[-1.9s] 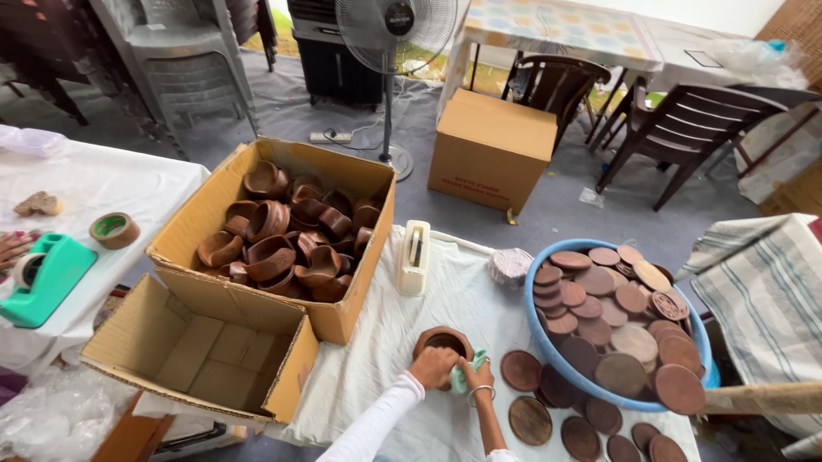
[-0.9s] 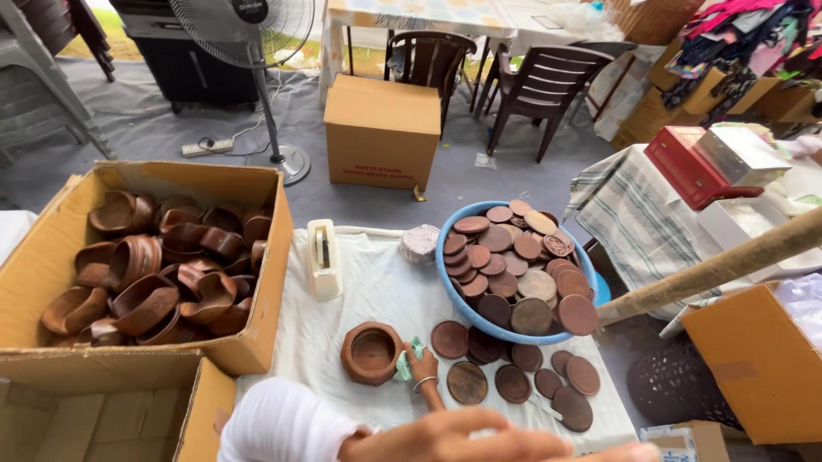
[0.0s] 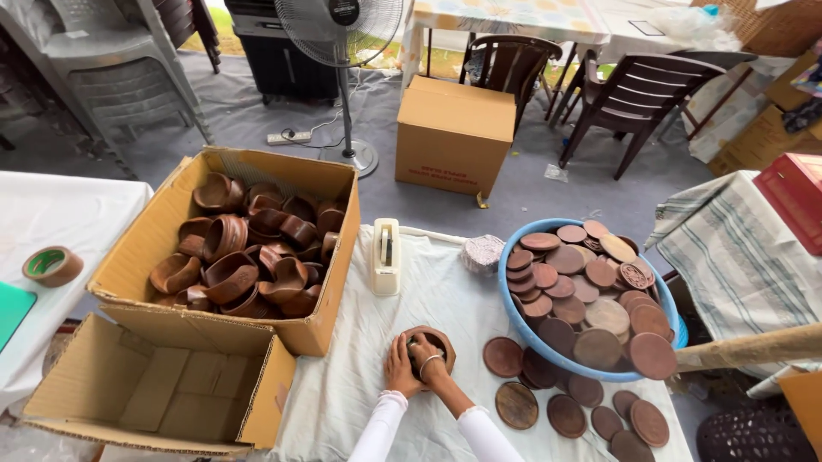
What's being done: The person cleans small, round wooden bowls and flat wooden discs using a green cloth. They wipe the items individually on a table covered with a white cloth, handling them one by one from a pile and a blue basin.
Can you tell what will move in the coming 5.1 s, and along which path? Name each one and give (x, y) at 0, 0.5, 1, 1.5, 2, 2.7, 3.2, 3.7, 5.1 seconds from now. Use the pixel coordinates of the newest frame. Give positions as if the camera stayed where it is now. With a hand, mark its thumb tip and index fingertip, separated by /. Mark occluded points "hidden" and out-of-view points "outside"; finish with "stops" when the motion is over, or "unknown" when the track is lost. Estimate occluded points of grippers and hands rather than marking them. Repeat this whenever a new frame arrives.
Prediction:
green cloth: (412, 344) (410, 356) (412, 352) (414, 347) (412, 354) (419, 358) (419, 353) (422, 358) (412, 352)
right hand: (413, 358)/(409, 349) (412, 370)/(408, 365) (423, 348)/(424, 338) (420, 347)/(419, 341) (413, 352)/(412, 346) (426, 368)/(419, 344) (424, 365)/(422, 359) (425, 354)/(414, 345) (425, 377)/(429, 370)

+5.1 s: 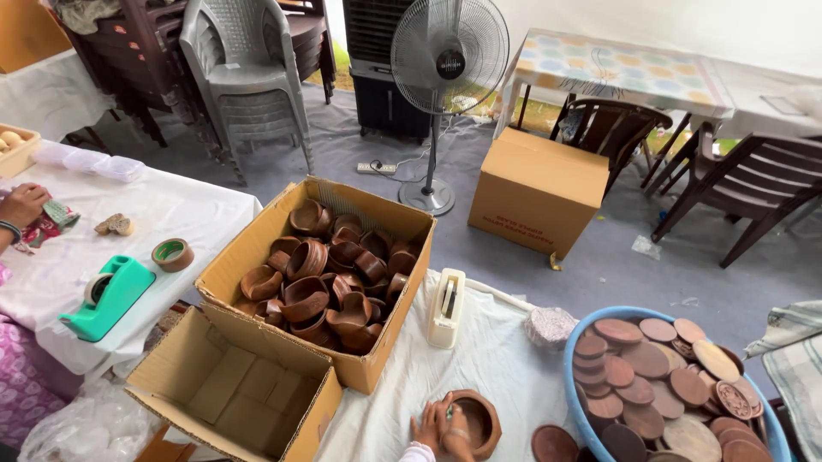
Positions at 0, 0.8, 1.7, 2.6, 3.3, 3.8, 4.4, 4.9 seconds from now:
green cloth: (451, 412) (456, 415) (471, 425) (462, 403) (465, 402) (459, 434) (465, 429) (466, 411)
left hand: (462, 438)/(449, 386) (462, 415)/(451, 378) (457, 451)/(470, 380) outside/(467, 386) (464, 447)/(452, 387) (457, 445)/(474, 395) (473, 449)/(475, 385) (466, 429)/(455, 400)
right hand: (459, 444)/(464, 437) (447, 416)/(454, 408) (459, 429)/(468, 436) (454, 405)/(452, 409) (454, 396)/(457, 398) (452, 439)/(459, 442) (458, 441)/(467, 445) (462, 400)/(460, 405)

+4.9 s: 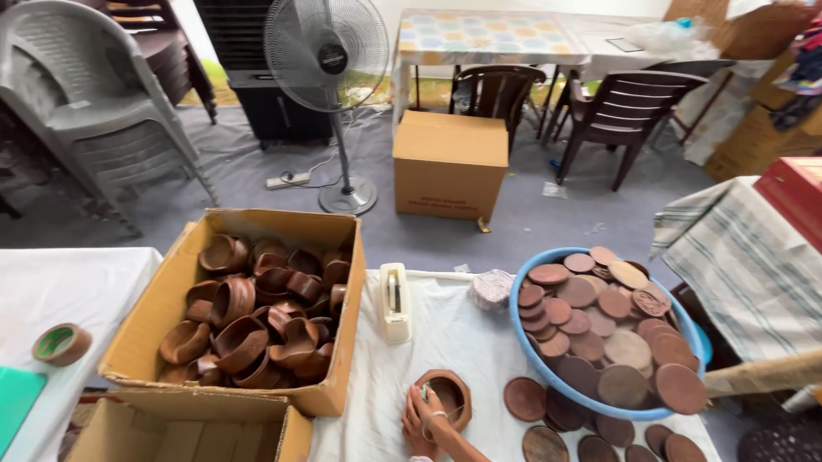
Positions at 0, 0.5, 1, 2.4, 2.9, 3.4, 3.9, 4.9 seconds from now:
octagonal carved wooden bowl: (442, 400) (435, 395) (427, 397) (425, 389) (420, 389) (432, 386) (422, 389) (440, 393)
green cloth: (425, 390) (416, 395) hidden (409, 389) (403, 389) (429, 403) (414, 407) (469, 389)
left hand: (429, 407)/(410, 385) (436, 429)/(410, 375) (421, 438)/(402, 369) (432, 405)/(393, 369) (433, 406)/(386, 383) (423, 419)/(410, 370) (429, 426)/(396, 370) (433, 432)/(438, 405)
right hand: (417, 382)/(418, 387) (413, 395)/(410, 397) (417, 415)/(430, 415) (413, 369)/(406, 378) (392, 389)/(395, 389) (421, 417)/(431, 408) (410, 408)/(422, 409) (477, 382)/(478, 379)

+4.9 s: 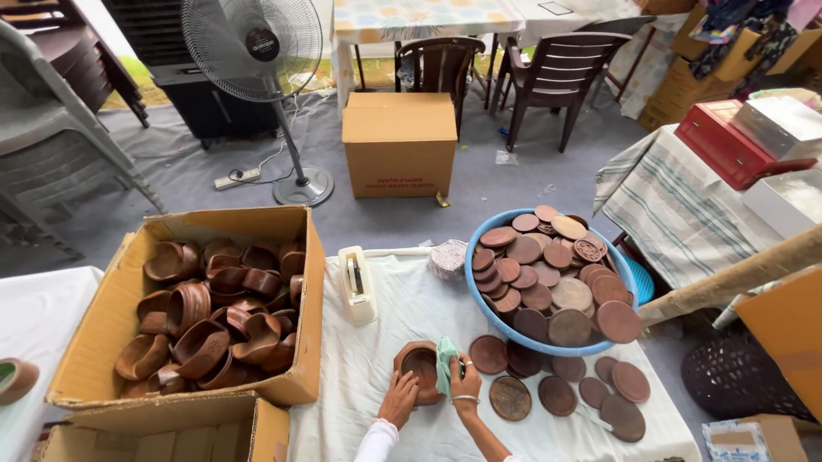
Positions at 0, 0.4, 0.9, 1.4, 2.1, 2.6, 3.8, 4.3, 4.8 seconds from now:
octagonal carved wooden bowl: (420, 371) (411, 359) (410, 370) (412, 352) (404, 369) (414, 371) (416, 386) (417, 372) (421, 376)
green cloth: (446, 363) (419, 392) (406, 368) (408, 345) (396, 359) (417, 350) (419, 358) (426, 358) (426, 347)
left hand: (418, 409)/(419, 383) (412, 386)/(410, 371) (421, 390)/(411, 377) (412, 370)/(405, 356) (422, 381)/(405, 374) (424, 390)/(413, 368) (427, 389)/(411, 373) (428, 385)/(415, 364) (432, 384)/(413, 368)
right hand: (453, 355)/(453, 352) (419, 400)/(422, 389) (400, 357)/(401, 342) (400, 368)/(391, 351) (392, 347)/(392, 343) (412, 336)/(412, 336) (415, 342)/(415, 341) (421, 343)/(422, 343) (428, 329)/(426, 335)

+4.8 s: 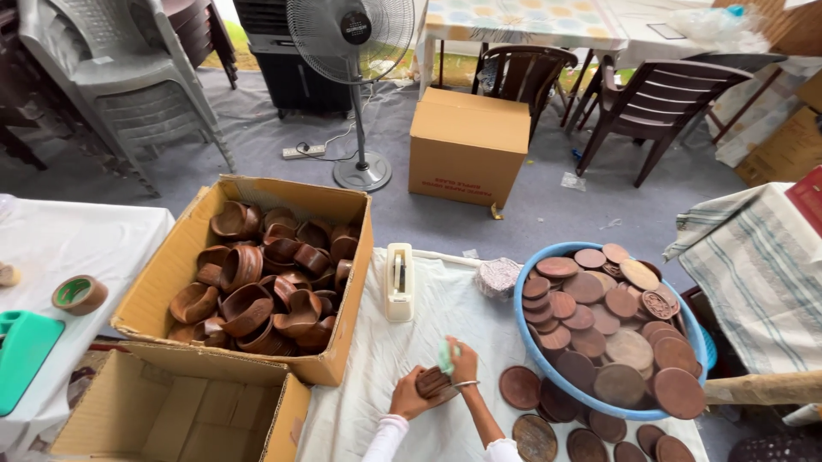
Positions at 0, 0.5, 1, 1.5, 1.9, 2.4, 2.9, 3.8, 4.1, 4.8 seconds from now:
green cloth: (447, 357) (430, 376) (455, 381) (418, 386) (474, 368) (438, 372) (454, 368) (458, 367) (423, 381) (424, 402)
left hand: (445, 396)/(429, 375) (440, 397)/(429, 375) (427, 390)/(413, 364) (431, 372)/(428, 358) (452, 398)/(434, 381) (448, 396)/(429, 363) (447, 393)/(433, 363) (441, 394)/(428, 371) (445, 396)/(435, 373) (408, 365)/(425, 367)
right hand: (453, 339)/(449, 344) (426, 362)/(431, 358) (455, 364)/(445, 361) (413, 372)/(415, 364) (468, 356)/(464, 353) (432, 361)/(435, 352) (454, 355)/(456, 351) (455, 348)/(455, 347) (421, 365)/(424, 359) (427, 407)/(424, 376)

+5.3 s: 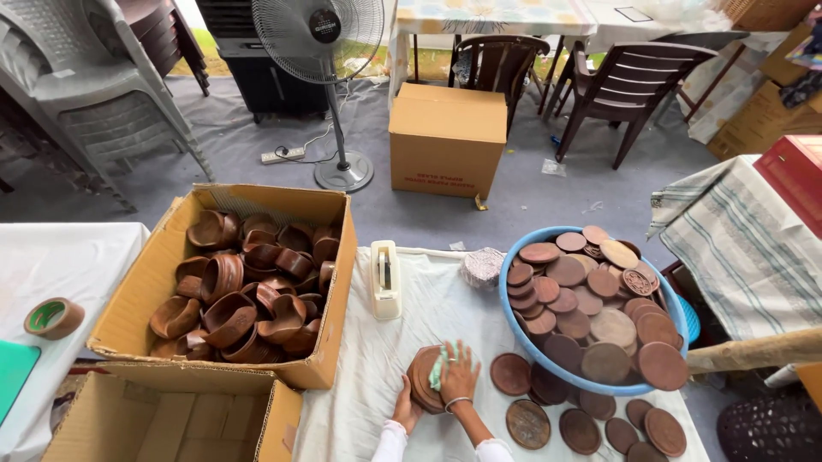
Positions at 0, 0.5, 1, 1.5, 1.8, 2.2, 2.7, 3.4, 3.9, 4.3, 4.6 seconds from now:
green cloth: (438, 368) (415, 378) (437, 387) (427, 360) (453, 385) (413, 372) (448, 371) (424, 377) (437, 397) (449, 376) (446, 377)
left hand: (403, 370)/(425, 367) (405, 369)/(423, 363) (402, 364)/(418, 361) (401, 367)/(421, 362) (409, 365)/(423, 362) (406, 362)/(423, 355) (408, 368)/(421, 363) (417, 367)/(420, 365) (428, 366)/(430, 374) (397, 361)/(408, 363) (417, 383)/(411, 375)
right hand: (442, 361)/(447, 339) (405, 381)/(399, 359) (439, 385)/(440, 358) (427, 347)/(425, 325) (452, 377)/(457, 354) (405, 376)/(403, 352) (450, 357)/(456, 339) (410, 368)/(413, 356) (430, 358)/(424, 362) (457, 349)/(441, 355) (451, 347)/(449, 358)

